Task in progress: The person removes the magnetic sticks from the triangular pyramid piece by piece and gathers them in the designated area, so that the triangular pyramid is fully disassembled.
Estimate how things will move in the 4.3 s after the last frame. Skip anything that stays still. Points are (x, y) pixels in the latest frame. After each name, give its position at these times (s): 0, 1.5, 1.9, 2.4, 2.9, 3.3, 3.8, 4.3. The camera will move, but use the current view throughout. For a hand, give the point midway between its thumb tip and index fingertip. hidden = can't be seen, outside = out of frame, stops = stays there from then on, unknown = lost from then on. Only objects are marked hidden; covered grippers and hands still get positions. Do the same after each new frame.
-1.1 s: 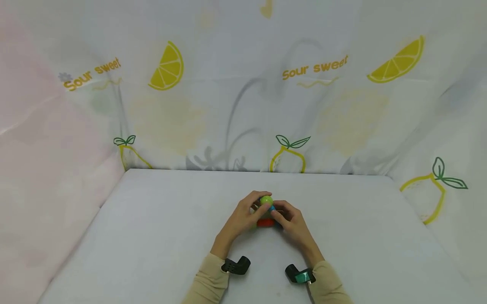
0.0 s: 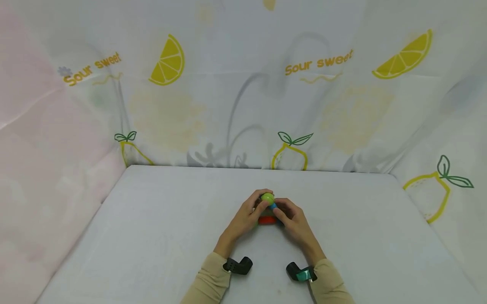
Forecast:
green magnetic ball: (268, 199) (249, 194) (244, 195) (242, 198) (242, 200) (243, 203) (245, 207) (247, 209)
light blue magnetic stick: hidden (253, 209) (251, 209) (251, 210) (252, 211) (254, 213) (257, 217) (259, 218)
light blue magnetic stick: (274, 207) (280, 201) (284, 199) (293, 199) (299, 204) (304, 208) (307, 214) (310, 214)
dark blue magnetic ball: hidden (262, 195) (262, 196) (264, 195) (265, 196) (268, 196) (270, 198) (272, 199)
lime magnetic stick: hidden (272, 205) (272, 205) (275, 204) (276, 204) (279, 204) (281, 205) (284, 206)
lime magnetic stick: hidden (259, 208) (259, 209) (262, 208) (264, 208) (267, 210) (270, 211) (272, 212)
green magnetic ball: hidden (256, 223) (257, 224) (261, 222) (262, 223) (266, 224) (269, 226) (272, 227)
red magnetic stick: (266, 220) (271, 218) (271, 218) (274, 217) (276, 217) (279, 217) (281, 219) (285, 220)
dark blue magnetic ball: hidden (282, 215) (283, 214) (287, 213) (289, 212) (292, 212) (294, 214) (297, 215)
left hand: (266, 198) (247, 191) (243, 191) (239, 194) (238, 197) (239, 201) (242, 205) (246, 209)
right hand: (269, 206) (276, 201) (282, 197) (291, 194) (300, 200) (305, 207) (308, 213) (309, 205)

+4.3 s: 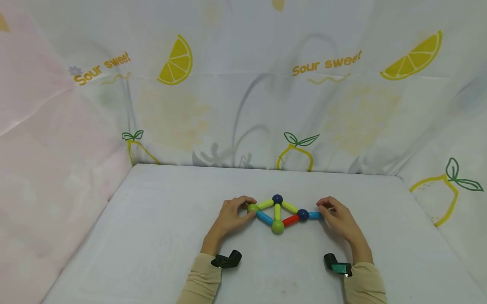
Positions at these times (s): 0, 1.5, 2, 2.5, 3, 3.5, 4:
green magnetic ball: (253, 209) (255, 210) (256, 212) (255, 211) (257, 216) stops
lime magnetic stick: (278, 212) hidden hidden hidden hidden hidden (285, 206)
red magnetic stick: (291, 220) hidden hidden hidden hidden (303, 217) (303, 217)
left hand: (251, 209) (254, 211) (255, 211) (255, 212) (256, 216) stops
right hand: (315, 206) (262, 211) (258, 209) (257, 209) (260, 205) (261, 208) (261, 219)

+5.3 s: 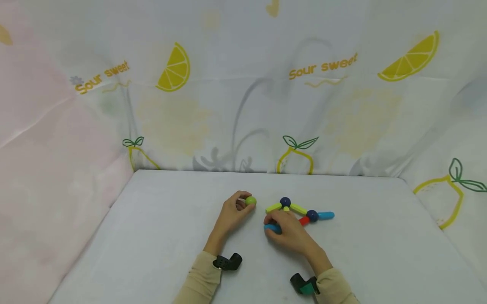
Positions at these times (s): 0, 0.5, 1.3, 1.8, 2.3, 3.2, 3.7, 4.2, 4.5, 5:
green magnetic ball: (251, 201) (250, 185) (256, 182) stops
left hand: (249, 201) (248, 186) (255, 182) (251, 182) (247, 194) (254, 215) (259, 226) (265, 232) stops
right hand: (261, 228) (259, 229) (257, 230) (257, 231) (259, 230) (273, 226) (276, 228) (274, 230) stops

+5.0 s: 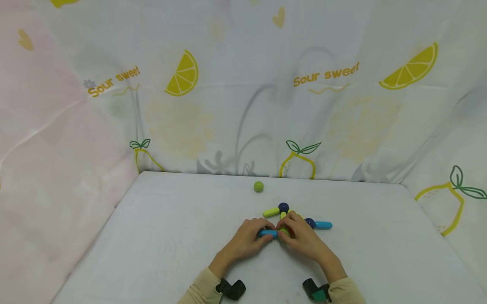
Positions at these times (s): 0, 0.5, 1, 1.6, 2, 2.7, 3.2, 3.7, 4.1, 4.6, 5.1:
light blue magnetic stick: (269, 234) (268, 234) (263, 227) (251, 218) (245, 213) (228, 197) stops
left hand: (270, 234) (269, 235) (264, 229) (252, 219) (245, 214) (228, 197) (227, 197) (227, 198) (227, 197) (225, 194) (249, 201)
right hand: (274, 233) (273, 234) (274, 233) (274, 233) (274, 233) (274, 233) (276, 235) (282, 215) stops

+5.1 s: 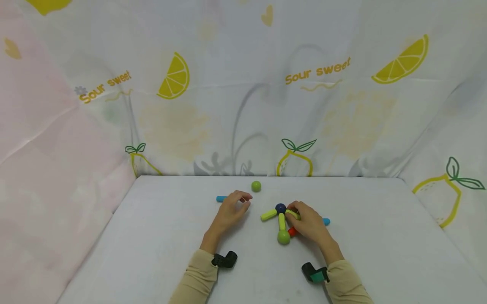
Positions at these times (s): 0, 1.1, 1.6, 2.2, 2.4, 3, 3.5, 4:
lime magnetic stick: (269, 215) (270, 219) (270, 215) (268, 215) (268, 215) (264, 219) (254, 212) (238, 205)
left hand: (246, 202) (269, 221) (267, 217) (265, 215) (265, 216) (261, 220) (251, 214) (234, 206)

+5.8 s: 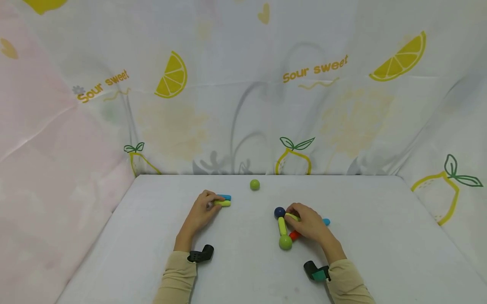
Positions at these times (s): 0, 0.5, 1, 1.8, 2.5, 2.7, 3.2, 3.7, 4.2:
left hand: (218, 204) (216, 196) (259, 204) (279, 210) stops

